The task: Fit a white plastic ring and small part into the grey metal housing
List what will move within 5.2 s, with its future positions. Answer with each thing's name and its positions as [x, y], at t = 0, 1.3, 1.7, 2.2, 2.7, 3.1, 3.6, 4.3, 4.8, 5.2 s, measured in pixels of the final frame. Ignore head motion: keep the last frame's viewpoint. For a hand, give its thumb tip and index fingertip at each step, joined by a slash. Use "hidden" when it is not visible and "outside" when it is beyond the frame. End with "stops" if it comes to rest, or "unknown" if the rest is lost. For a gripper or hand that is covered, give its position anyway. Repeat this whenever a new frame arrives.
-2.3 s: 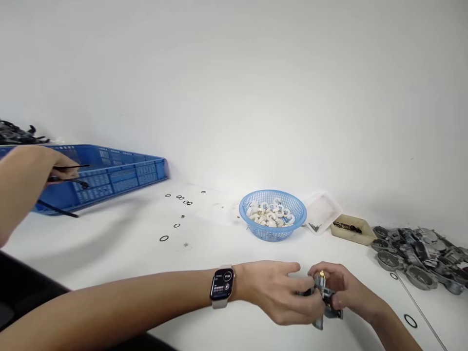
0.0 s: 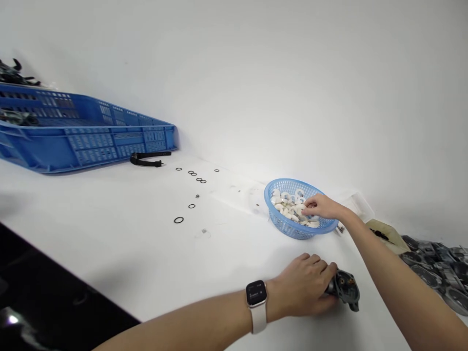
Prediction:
grey metal housing: [345, 290] [340, 290] [346, 294] [351, 299] [350, 299] [349, 299] [351, 299] [359, 306] [348, 290] [350, 300]
white plastic ring: hidden [359, 260] [358, 273] [353, 285] [352, 284] [351, 286] [348, 287] [354, 299] [350, 289] [349, 292]
left hand: [337, 301]/[334, 272] [340, 316]/[341, 271] [349, 342]/[356, 305] [344, 314]/[333, 296] [340, 307]/[334, 292] [358, 327]/[353, 266] [358, 305]/[354, 285] [369, 326]/[351, 278] [370, 348]/[359, 342] [342, 263]/[338, 279]
right hand: [300, 213]/[313, 215] [374, 261]/[365, 253] [370, 265]/[362, 257] [361, 278]/[352, 273] [361, 285]/[350, 272] [362, 283]/[347, 268] [360, 273]/[348, 267] [342, 234]/[339, 227] [344, 234]/[341, 232] [348, 233]/[344, 233]

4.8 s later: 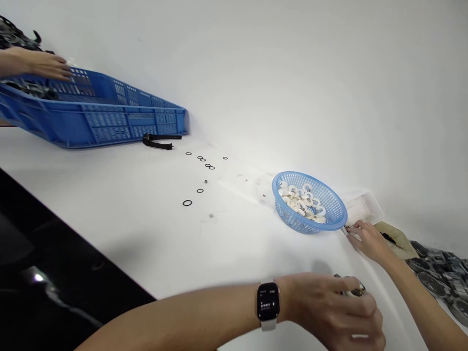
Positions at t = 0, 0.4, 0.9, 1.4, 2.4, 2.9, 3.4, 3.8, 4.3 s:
grey metal housing: [353, 291] [355, 301] [363, 306] [364, 306] [364, 306] [362, 305] stops
small metal pin: hidden hidden hidden hidden [366, 253] [373, 273] [379, 284] [384, 295] [371, 293]
left hand: outside/[362, 342] [350, 263]/[344, 278] [365, 311]/[345, 286] [365, 314]/[345, 288] [363, 313]/[347, 289] [361, 313]/[347, 287] [359, 310]/[345, 286] [361, 312]/[345, 282] [360, 294]/[350, 274]
right hand: [349, 234]/[347, 232] [354, 233]/[349, 232] [352, 234]/[348, 232] [350, 233]/[348, 235] [366, 250]/[363, 251] [384, 275]/[375, 272] [379, 271]/[368, 270] [385, 288]/[383, 289] [373, 288]/[370, 285]

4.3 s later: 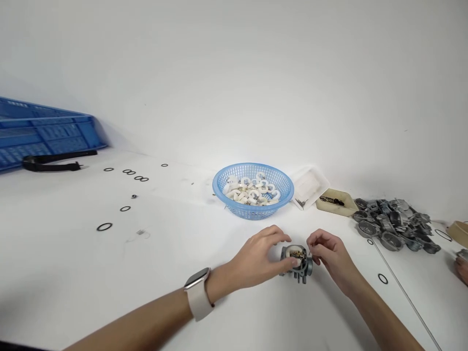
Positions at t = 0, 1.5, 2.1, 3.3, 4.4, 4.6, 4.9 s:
left hand: [297, 258]/[293, 244] [305, 265]/[297, 246] [304, 266]/[292, 249] [303, 268]/[292, 249] [301, 264]/[295, 253] stops

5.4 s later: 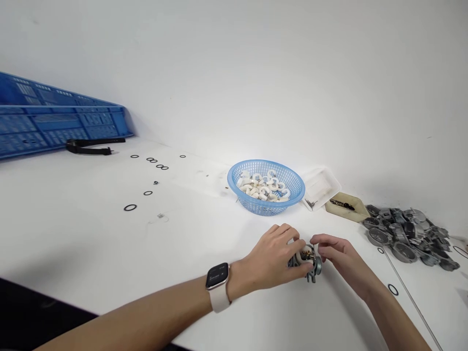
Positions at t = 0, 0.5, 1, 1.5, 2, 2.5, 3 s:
grey metal housing: [309, 262] [308, 263] [307, 263] [306, 263] [428, 269] [426, 273] [413, 270]
white plastic ring: [306, 253] [305, 254] [305, 254] [307, 258] [430, 263] [429, 269] [414, 264]
left hand: [311, 263]/[304, 250] [313, 265]/[304, 250] [312, 265]/[304, 251] [303, 249]/[299, 245] [301, 286]/[284, 275] stops
right hand: [317, 247]/[311, 243] [315, 258]/[311, 252] [315, 259]/[312, 245] [309, 272]/[304, 237] [418, 254]/[431, 253] [417, 265]/[428, 260] [418, 251]/[427, 241]

